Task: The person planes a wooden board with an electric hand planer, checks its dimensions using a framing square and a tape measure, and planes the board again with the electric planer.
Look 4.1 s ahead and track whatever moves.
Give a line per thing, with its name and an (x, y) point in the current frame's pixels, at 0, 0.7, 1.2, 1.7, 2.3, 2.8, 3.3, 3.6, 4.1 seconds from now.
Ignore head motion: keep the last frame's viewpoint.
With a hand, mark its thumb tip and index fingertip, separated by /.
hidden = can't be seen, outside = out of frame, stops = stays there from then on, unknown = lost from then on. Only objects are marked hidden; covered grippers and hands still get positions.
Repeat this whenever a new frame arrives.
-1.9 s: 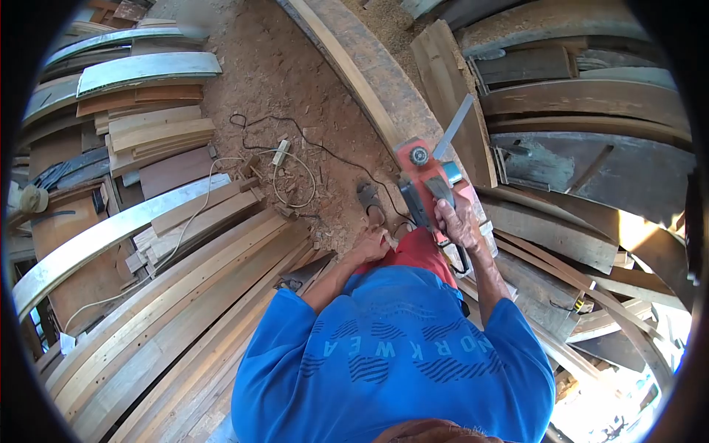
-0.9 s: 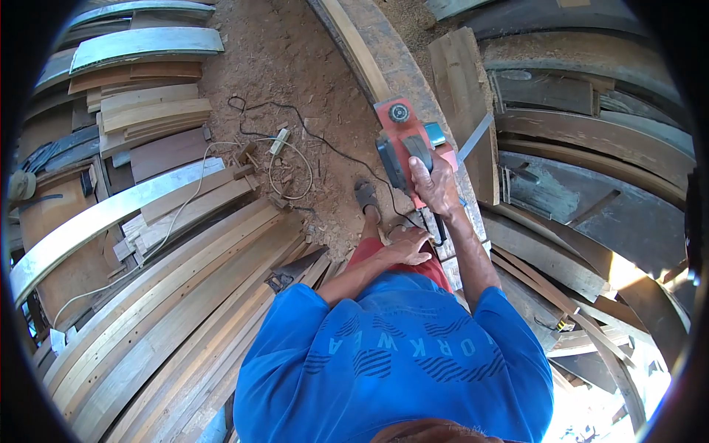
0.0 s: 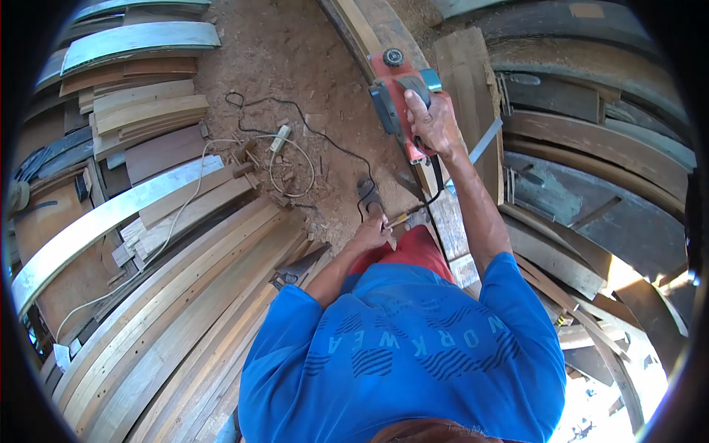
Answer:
red and teal electric hand planer: (402, 102) (378, 62) (363, 43) (344, 14) outside outside outside outside outside
black power cord with yellow tape: (397, 220) (382, 195) (362, 178) (354, 148) (334, 102) (300, 71) (298, 47) (290, 33) (275, 11)
left hand: (390, 230)/(384, 223) (373, 216)/(366, 213) (346, 207)/(341, 207) (334, 189)/(325, 192) (312, 146)/(304, 150) (266, 108)/(259, 112) (271, 85)/(265, 88) (263, 69)/(259, 73) (251, 52)/(247, 57)
right hand: (408, 93)/(413, 114) (380, 48)/(388, 68) (363, 22)/(370, 42) outside/(352, 18) outside outside outside outside outside

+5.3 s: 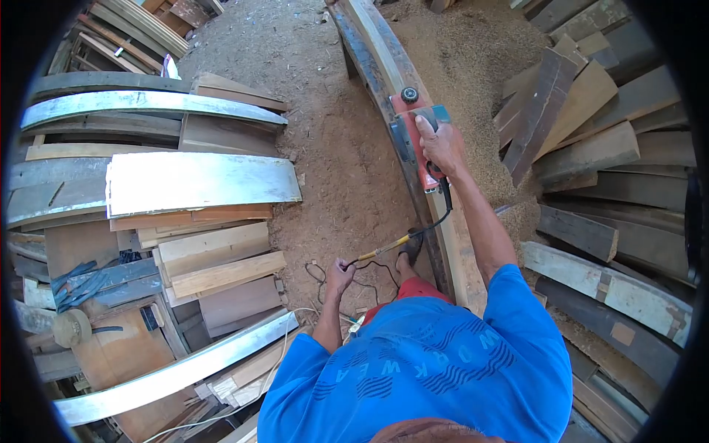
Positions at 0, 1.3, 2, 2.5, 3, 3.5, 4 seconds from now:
red and teal electric hand planer: (418, 137) (371, 28) outside outside outside outside (388, 4)
black power cord with yellow tape: (388, 246) (373, 154) (373, 111) (369, 75) (366, 56) (362, 41) (380, 93)
left hand: (355, 264)/(347, 266) (344, 163)/(338, 165) (343, 108)/(337, 109) (354, 39)/(346, 45) stops
right hand: (418, 117)/(425, 142) (369, 15)/(378, 35) outside/(355, 0) outside outside outside outside/(394, 3)

